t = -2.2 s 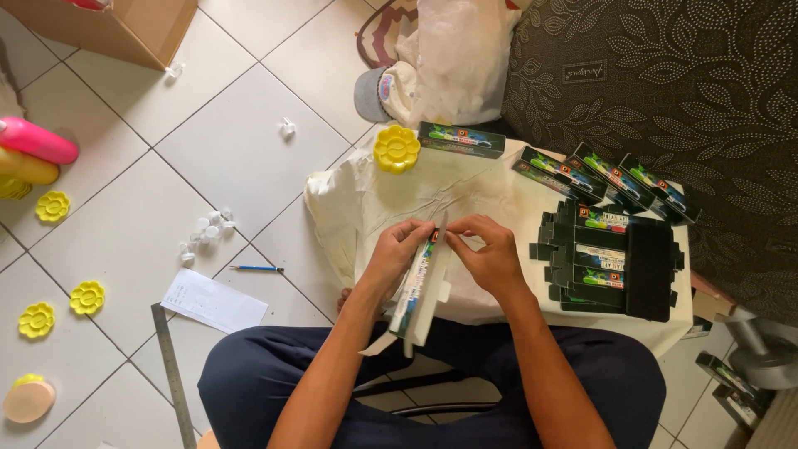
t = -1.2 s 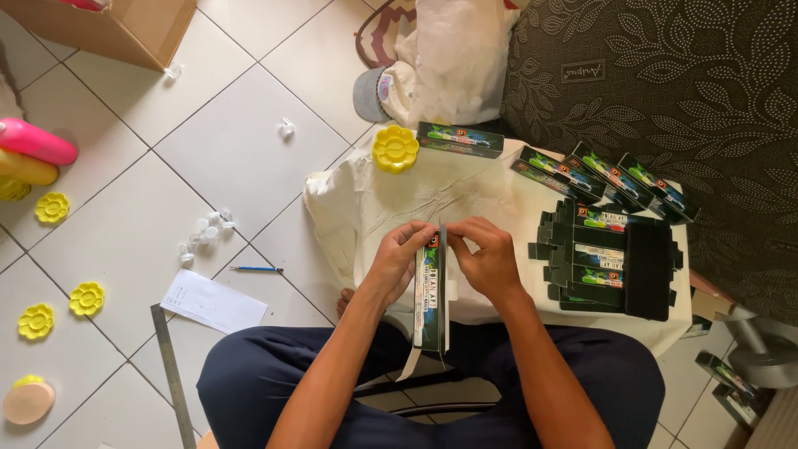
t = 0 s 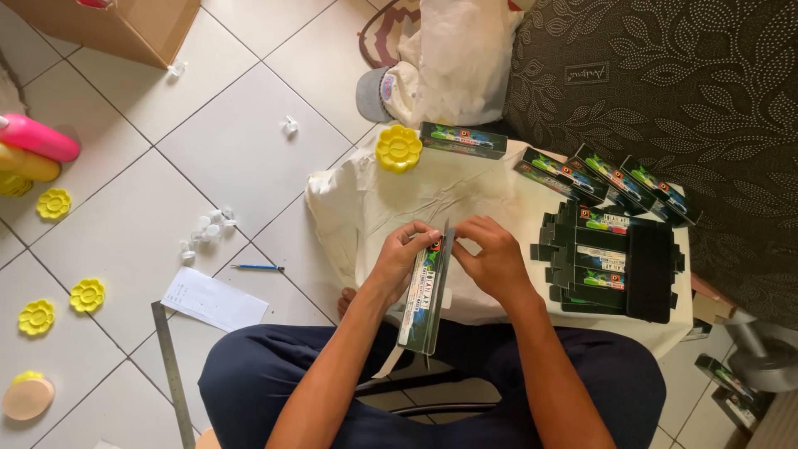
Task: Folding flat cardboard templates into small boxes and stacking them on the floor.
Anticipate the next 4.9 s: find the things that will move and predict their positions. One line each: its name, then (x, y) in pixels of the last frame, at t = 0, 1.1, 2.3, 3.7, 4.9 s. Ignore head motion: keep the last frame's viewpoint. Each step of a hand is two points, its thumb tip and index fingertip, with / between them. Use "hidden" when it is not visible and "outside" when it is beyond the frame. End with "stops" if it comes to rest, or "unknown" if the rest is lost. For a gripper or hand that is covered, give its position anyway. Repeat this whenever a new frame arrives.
black printed cardboard box: (425, 293) (427, 294) (436, 199) (452, 258) (448, 271)
left hand: (437, 233)/(437, 235) (441, 238)/(439, 242) (420, 213)/(417, 197) (434, 227)/(438, 208) (438, 226)/(446, 207)
right hand: (450, 240)/(448, 240) (454, 246)/(451, 247) (454, 232)/(463, 232) (470, 210)/(462, 195) (474, 226)/(461, 222)

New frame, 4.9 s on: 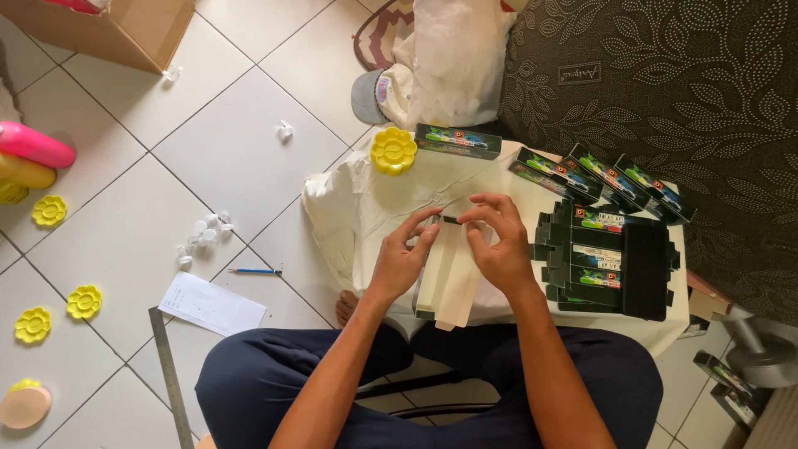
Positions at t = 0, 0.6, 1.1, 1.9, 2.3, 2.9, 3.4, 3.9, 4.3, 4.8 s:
black printed cardboard box: (445, 271) (436, 278) (420, 281) stops
left hand: (435, 226)/(443, 208) (418, 217)/(436, 217) (419, 218)/(426, 240) (435, 234)/(441, 237) (434, 239)/(439, 241) (435, 237)/(439, 239) (432, 235)/(434, 237) (434, 234)/(438, 236) (436, 236)/(437, 236) (440, 236)/(442, 236)
right hand: (470, 226)/(457, 222) (449, 236)/(449, 223) (447, 243)/(441, 226) (439, 240)/(437, 234) stops

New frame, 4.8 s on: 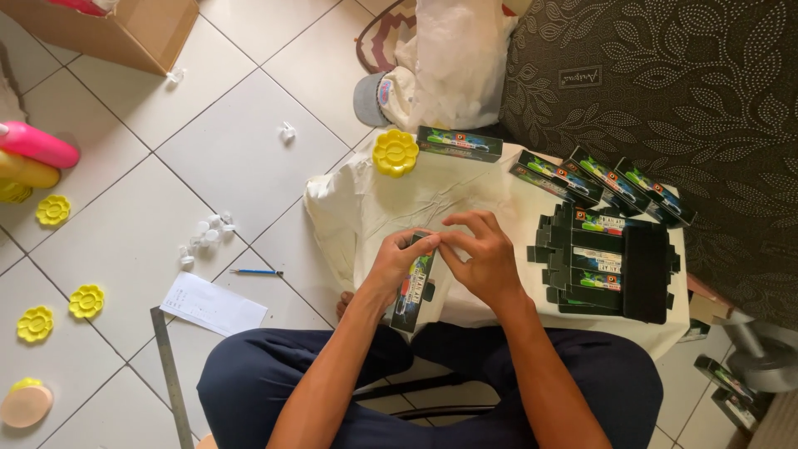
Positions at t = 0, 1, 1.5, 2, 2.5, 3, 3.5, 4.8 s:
black printed cardboard box: (415, 282) (416, 283) (417, 281) (429, 207) (450, 201) (447, 209) (446, 209) (440, 217)
left hand: (441, 237)/(442, 237) (442, 241)/(443, 238) (442, 241)/(442, 236) (387, 204)/(381, 192) (403, 217)/(397, 194) (400, 224)/(404, 220) (405, 218)/(393, 195) (394, 226)/(392, 221)
right hand: (438, 240)/(436, 240) (441, 238)/(441, 238) (439, 237)/(442, 237) (501, 199)/(514, 191) (494, 209)/(492, 209) (498, 216)/(494, 216) (496, 214)/(490, 218) (485, 229)/(483, 229)

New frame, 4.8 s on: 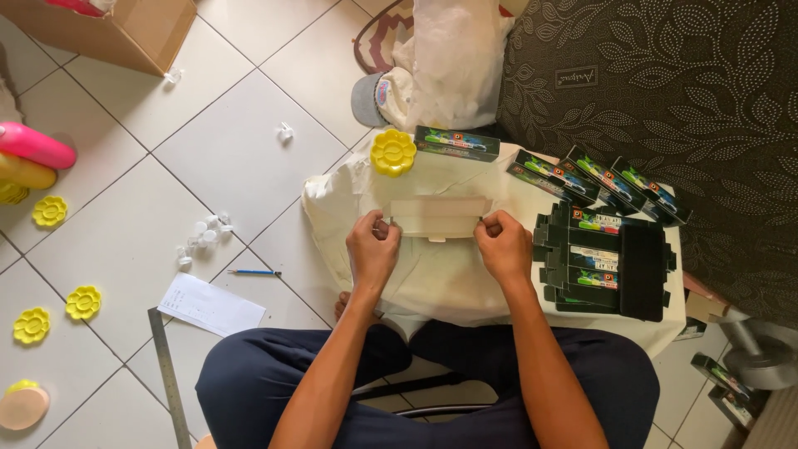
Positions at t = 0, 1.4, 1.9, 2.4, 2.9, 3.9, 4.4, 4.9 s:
left hand: (392, 227)/(390, 222) (393, 226)/(390, 228) (395, 229)/(391, 227) (392, 221)/(381, 212) (393, 220)/(390, 213) (393, 216)/(393, 203) (396, 219)/(394, 203) (401, 213)/(396, 199)
right hand: (482, 229)/(480, 230) (480, 228)/(480, 231) (480, 231)/(481, 227) (483, 222)/(489, 210) (480, 220)/(490, 213) (484, 215)/(485, 215) (481, 219)/(481, 205) (475, 219)/(479, 199)

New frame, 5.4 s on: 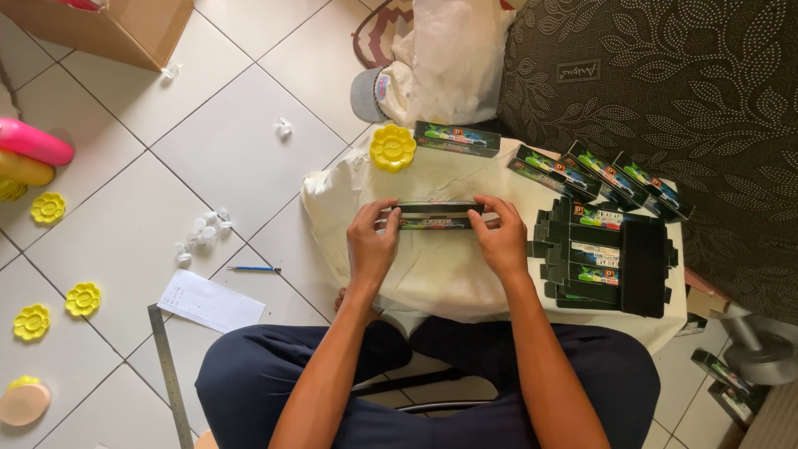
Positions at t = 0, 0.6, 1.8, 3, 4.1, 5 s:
black printed cardboard box: (436, 216) (436, 215) (437, 207) (454, 219) (450, 202) (391, 220)
left hand: (397, 211)/(398, 199) (397, 212)/(404, 201) (413, 216)/(395, 195) (454, 257)/(443, 216) (428, 227)/(413, 196) (351, 249)/(357, 215)
right hand: (470, 215)/(475, 198) (477, 216)/(470, 202) (470, 209)/(474, 188) (487, 196)/(493, 180) (502, 202)/(502, 182) (493, 204)/(493, 192)

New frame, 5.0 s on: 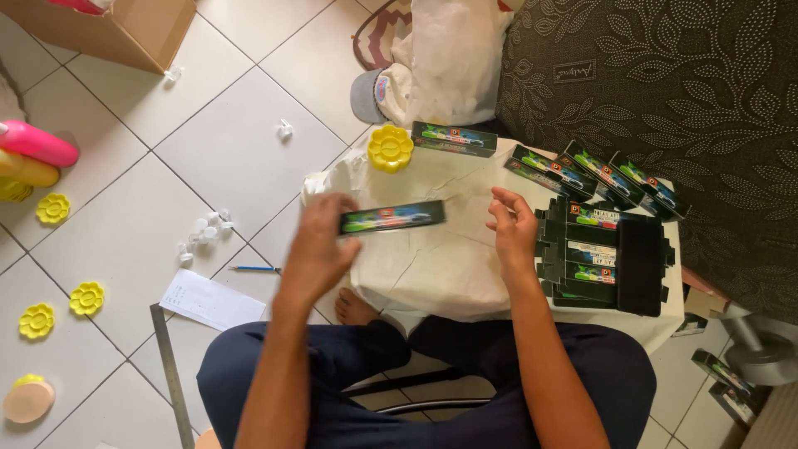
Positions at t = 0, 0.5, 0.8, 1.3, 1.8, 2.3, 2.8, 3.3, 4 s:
black printed cardboard box: (390, 217) (302, 218) (311, 249) (300, 253) (295, 269) stops
flat black cardboard template: (591, 253) (591, 253) (591, 253) (591, 253) (591, 253) (591, 253) (601, 246) (583, 231) (586, 249)
left hand: (351, 246)/(356, 212) (307, 252)/(279, 235) (320, 276)/(295, 268) (309, 258)/(283, 250) (505, 205)/(505, 191) (567, 293)/(588, 262) (597, 276)/(603, 277) (595, 256)/(599, 264) (632, 301)/(635, 298)
right hand: (492, 201)/(493, 189) (491, 205)/(491, 193) (489, 205)/(488, 193) (485, 206)/(484, 196) (480, 212)/(483, 214) (457, 227)/(462, 216) (456, 226)/(462, 217) (460, 310)/(459, 272) (629, 269)/(630, 224)

